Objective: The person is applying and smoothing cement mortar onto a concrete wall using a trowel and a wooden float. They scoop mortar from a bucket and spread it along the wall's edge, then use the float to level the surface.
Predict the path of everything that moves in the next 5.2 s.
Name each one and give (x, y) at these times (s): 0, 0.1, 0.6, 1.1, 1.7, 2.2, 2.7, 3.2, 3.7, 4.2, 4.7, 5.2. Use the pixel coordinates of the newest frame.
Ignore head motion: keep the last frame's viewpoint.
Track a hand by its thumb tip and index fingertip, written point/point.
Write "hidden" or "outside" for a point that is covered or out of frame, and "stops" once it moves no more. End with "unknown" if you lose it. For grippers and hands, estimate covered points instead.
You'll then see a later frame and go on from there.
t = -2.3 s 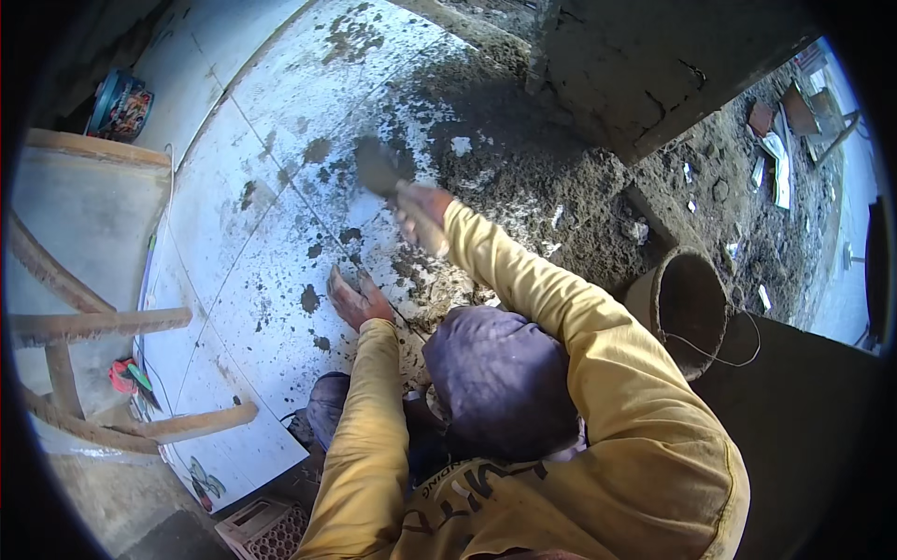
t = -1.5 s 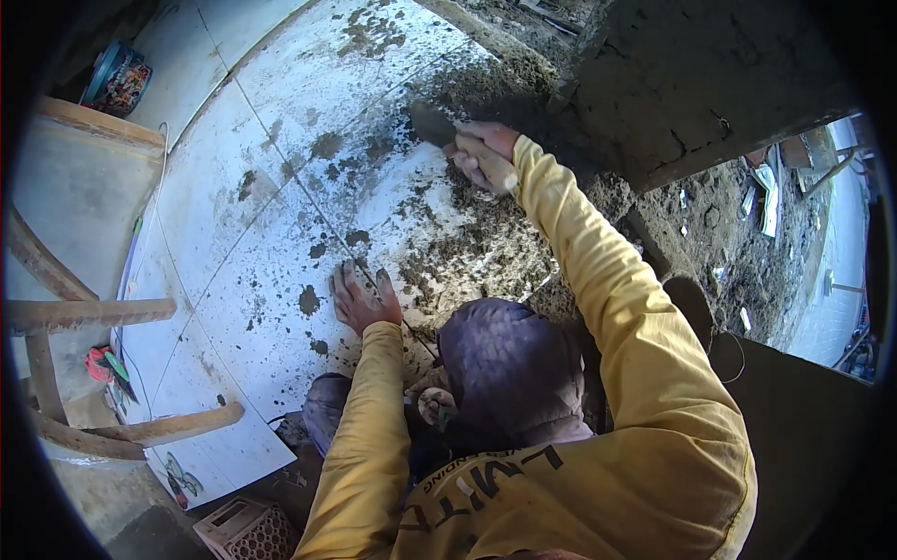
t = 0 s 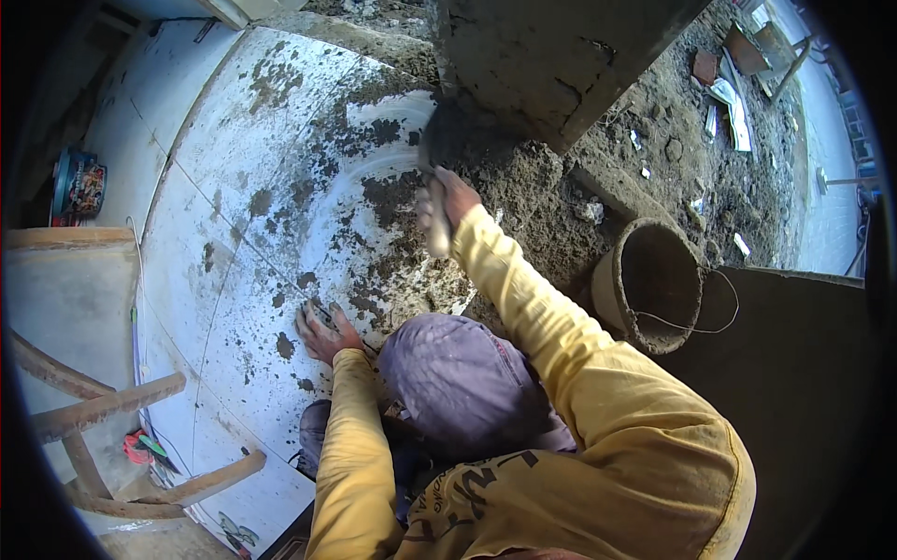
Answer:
metal trowel with wooden handle: (430, 165) (446, 169) (387, 270) (482, 190) (511, 217) (541, 162) (554, 151) (578, 155) (607, 215) (582, 200) (546, 158) (566, 148)
right hand: (435, 169)/(428, 183) (461, 183)/(451, 196) (408, 279)/(408, 289) (511, 203)/(498, 218) (515, 263)/(525, 248) (540, 210)/(551, 196) (555, 198)/(567, 187) (581, 211)/(599, 206) (615, 266)/(626, 241) (602, 233)/(603, 209) (543, 203)/(553, 193) (570, 201)/(583, 193)

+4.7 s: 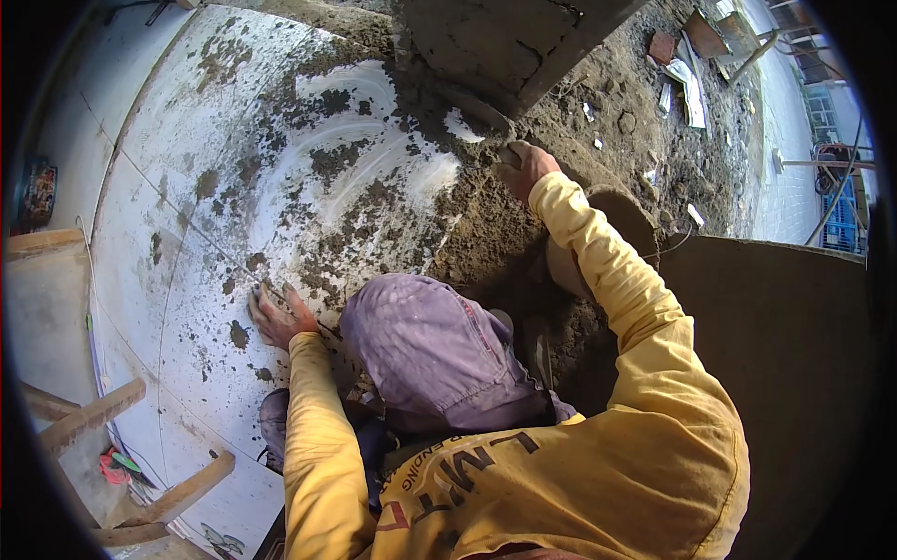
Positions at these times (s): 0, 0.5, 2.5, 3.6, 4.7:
metal trowel with wooden handle: (499, 125) (522, 113) (600, 112) (463, 123) (473, 126)
right hand: (496, 169)/(506, 160) (526, 166)/(538, 158) (585, 186)/(602, 164) (456, 163)/(469, 147) (471, 173)/(483, 159)

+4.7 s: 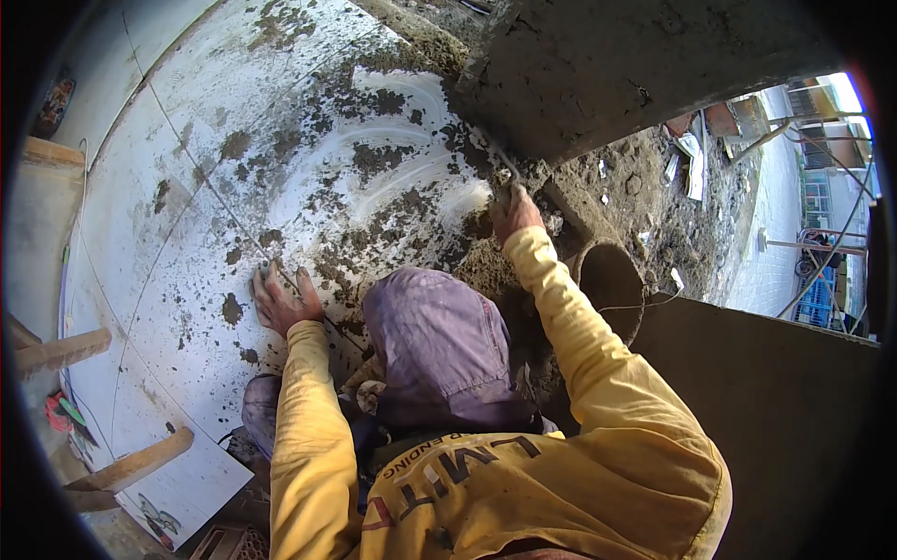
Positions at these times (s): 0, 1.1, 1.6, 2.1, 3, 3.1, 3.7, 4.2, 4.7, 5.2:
metal trowel with wooden handle: (505, 161) (518, 130) (535, 124) (512, 146) (522, 102) (523, 98) (545, 43) (562, 14) (602, 4) (488, 161)
right hand: (494, 204)/(506, 193) (510, 167)/(523, 162) (527, 168)/(545, 155) (508, 186)/(521, 171) (515, 143)/(530, 134) (515, 137)/(530, 129) (526, 87)/(540, 87) (539, 56)/(548, 63) (570, 21)/(585, 15) (482, 199)/(495, 192)

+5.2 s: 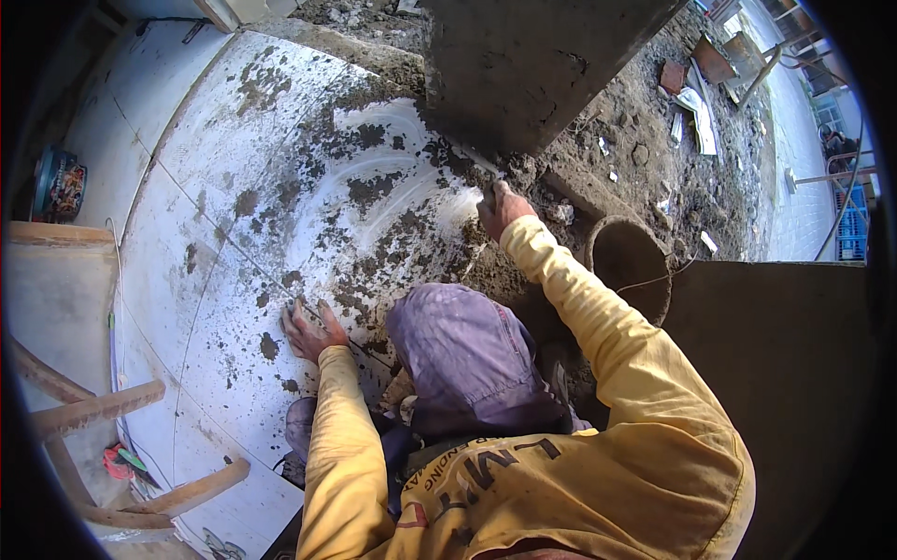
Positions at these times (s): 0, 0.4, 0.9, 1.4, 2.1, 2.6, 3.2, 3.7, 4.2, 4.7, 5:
metal trowel with wooden handle: (485, 165) (476, 125) (483, 99) (564, 87) (657, 110) (550, 241) (525, 192) (590, 148) (594, 64) outside (567, 88)
right hand: (486, 203)/(499, 193) (475, 162)/(489, 153) (482, 147)/(495, 133) (568, 150)/(579, 138) (639, 193)/(648, 174) (557, 280)/(566, 261) (536, 233)/(542, 213) (593, 209)/(604, 189) (593, 137)/(600, 128) (622, 4)/(608, 18) (563, 164)/(574, 139)

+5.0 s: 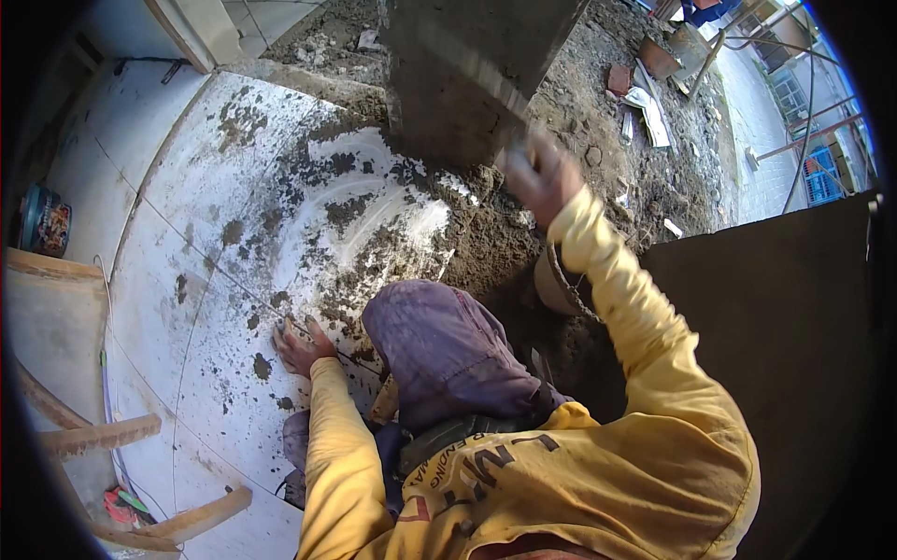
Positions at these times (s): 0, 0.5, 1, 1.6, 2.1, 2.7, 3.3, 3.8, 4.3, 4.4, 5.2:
metal trowel with wooden handle: (502, 98) (505, 229) (496, 208) (524, 150) (584, 55) outside (508, 25) (525, 226) (350, 225) stops
left hand: (309, 320)/(287, 319) (307, 322)/(285, 320) (308, 321)/(285, 319) (314, 318)/(294, 317) (299, 355)/(276, 350) (352, 535)/(347, 530) (390, 515)/(402, 509) (493, 493)/(471, 479) (473, 519)/(460, 508) (466, 510)/(452, 499) (396, 481)/(399, 476)
right hand: (505, 162)/(513, 141) (511, 263)/(518, 248) (503, 235)/(509, 221) (537, 198)/(548, 176) (600, 115)/(610, 126) (680, 66)/(682, 68) (546, 65)/(559, 70) (527, 279)/(525, 268) (483, 350)/(484, 351) (539, 358)/(541, 359) (540, 391)/(561, 378)

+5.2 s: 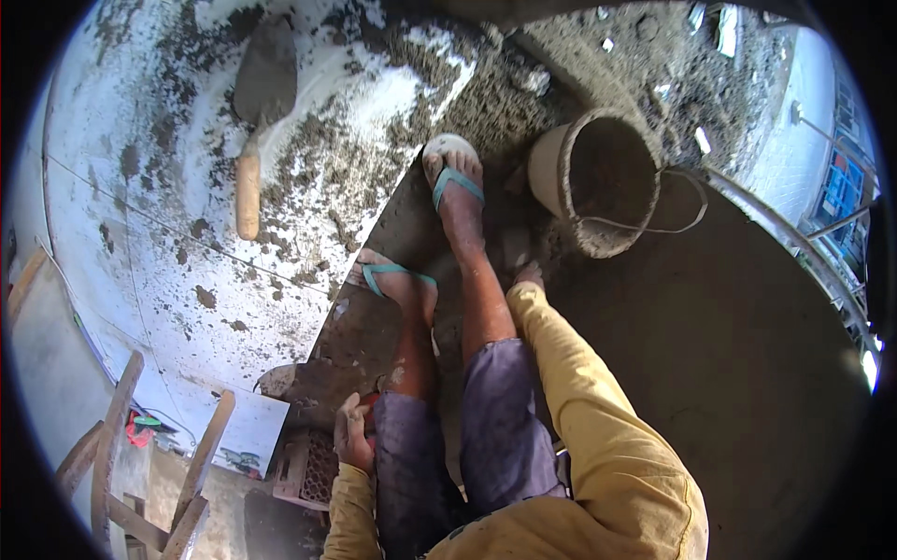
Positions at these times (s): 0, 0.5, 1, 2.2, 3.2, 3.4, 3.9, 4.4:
wooden float: (516, 255) (508, 220) (420, 64) outside outside (405, 11) outside outside
left hand: (353, 412)/(355, 396) (571, 281)/(510, 239) (452, 69)/(421, 65) (404, 4)/(363, 1) outside (454, 38)/(400, 35) (472, 7)/outside outside
right hand: (503, 273)/(528, 262) (472, 248)/(538, 200) (604, 288)/(608, 245) (627, 312)/(626, 288) (623, 298)/(622, 281) (618, 296)/(617, 281) stops

